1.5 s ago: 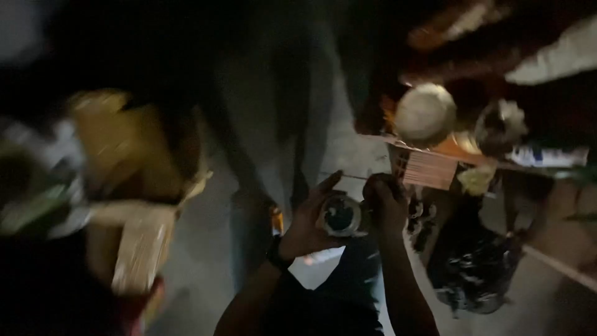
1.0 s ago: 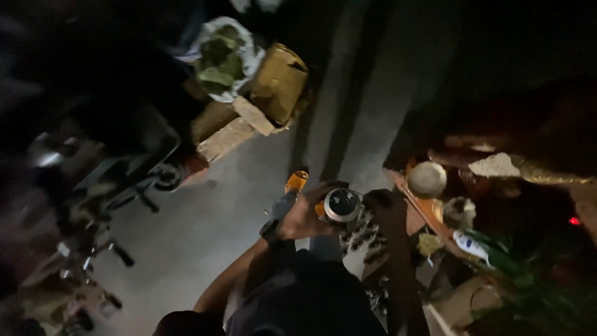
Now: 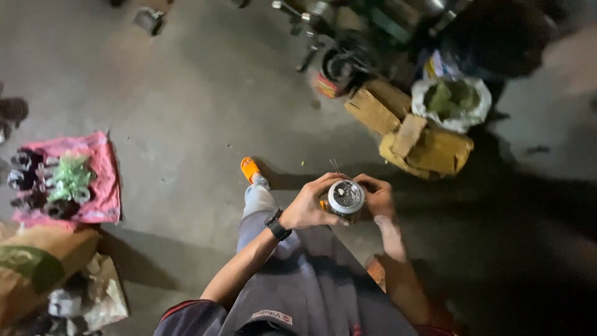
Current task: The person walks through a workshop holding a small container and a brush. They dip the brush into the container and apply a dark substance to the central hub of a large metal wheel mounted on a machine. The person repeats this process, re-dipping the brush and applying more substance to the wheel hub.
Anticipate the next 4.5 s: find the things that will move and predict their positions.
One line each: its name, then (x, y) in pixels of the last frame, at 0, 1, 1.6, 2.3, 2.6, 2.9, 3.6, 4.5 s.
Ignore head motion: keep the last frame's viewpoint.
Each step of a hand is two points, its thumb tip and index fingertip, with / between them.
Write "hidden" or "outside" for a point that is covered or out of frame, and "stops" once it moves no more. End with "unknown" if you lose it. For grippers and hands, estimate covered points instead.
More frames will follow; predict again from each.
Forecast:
upside-down drink can: (344, 198) (80, 85) outside outside outside outside outside outside
thin red paintbrush: (336, 168) (66, 59) outside outside outside outside outside outside
left hand: (350, 227)/(349, 184) (94, 96)/(81, 76) outside outside outside outside outside outside
right hand: (353, 187)/(352, 185) (75, 49)/outside outside outside outside outside outside outside

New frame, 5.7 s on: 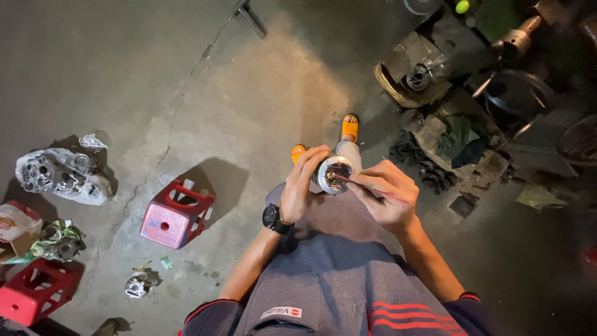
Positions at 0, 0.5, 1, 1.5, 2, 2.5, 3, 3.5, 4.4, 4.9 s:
thin red paintbrush: (368, 188) (372, 189) (374, 187) (373, 189) (374, 189) (375, 190) (373, 191) (373, 194) (381, 195) (380, 194)
left hand: (339, 190)/(327, 153) (338, 187)/(328, 152) (339, 190)/(328, 152) (339, 191)/(328, 152) (340, 191)/(331, 154) (341, 192)/(331, 155) (341, 194)/(330, 156) (342, 193)/(333, 157) (346, 197)/(338, 161) (346, 196)/(338, 160)
right hand: (351, 178)/(351, 179) (350, 177)/(352, 180) (354, 176)/(354, 179) (352, 179)/(353, 179) (353, 180)/(354, 181) (353, 181)/(354, 182) (351, 183)/(353, 183) (350, 186)/(353, 186) (359, 185)/(361, 185) (359, 184)/(362, 185)

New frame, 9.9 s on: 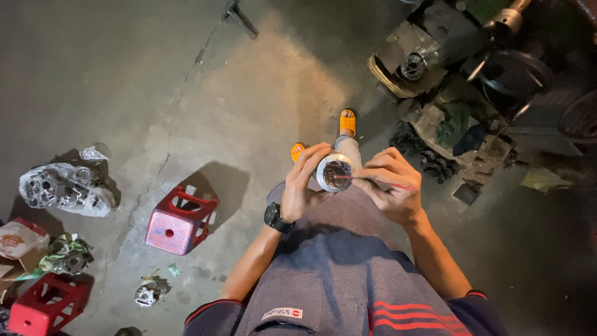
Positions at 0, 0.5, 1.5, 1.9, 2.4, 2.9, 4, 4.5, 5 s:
upside-down drink can: (335, 173) (338, 175) (339, 174) (334, 173) (336, 175) (328, 172) (324, 170) stops
thin red paintbrush: (375, 182) (375, 182) (378, 181) (376, 184) (376, 183) (369, 187) (365, 191) stops
left hand: (339, 189)/(329, 150) (341, 190)/(331, 152) (343, 189)/(332, 151) (339, 188)/(328, 150) (340, 191)/(329, 152) (346, 193)/(321, 148) (341, 183)/(319, 146) stops
right hand: (352, 175)/(357, 177) (355, 174)/(357, 174) (354, 174)/(356, 174) (353, 176)/(357, 178) (353, 175)/(355, 176) (350, 179)/(350, 181) (347, 185)/(347, 185) stops

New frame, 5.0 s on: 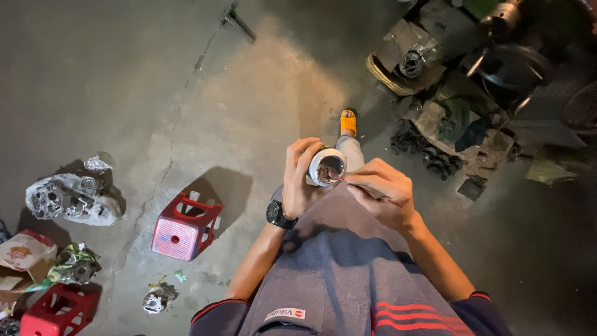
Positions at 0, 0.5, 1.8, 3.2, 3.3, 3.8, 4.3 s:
upside-down drink can: (326, 167) (324, 142) outside outside outside outside outside
thin red paintbrush: (365, 188) (369, 159) outside outside outside outside outside
left hand: (342, 180)/(320, 144) (340, 152)/(315, 117) outside outside outside outside outside
right hand: (350, 181)/(346, 182) (349, 155)/(347, 151) outside outside outside outside outside

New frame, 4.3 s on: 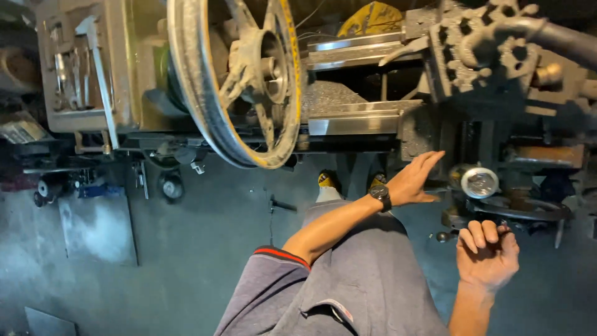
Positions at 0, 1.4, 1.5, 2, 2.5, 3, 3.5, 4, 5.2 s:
thin red paintbrush: (504, 227) (300, 81) (298, 79) (295, 74) (290, 79) (284, 89) (287, 81) (286, 87) (287, 90)
left hand: (439, 202)/(443, 152) (199, 115)/(182, 100) (198, 125)/(178, 113) (201, 150)/(181, 138) (199, 151)/(180, 138) (197, 152)/(180, 138) (197, 152)/(181, 139) (196, 152)/(180, 138) (201, 124)/(191, 112)
right hand: (510, 233)/(505, 229) (289, 72)/(290, 70) (287, 69)/(288, 67) (285, 65)/(284, 63) (281, 72)/(281, 72) (275, 78)/(274, 77) (281, 71)/(281, 71) (279, 78)/(279, 75) (278, 80)/(278, 78)

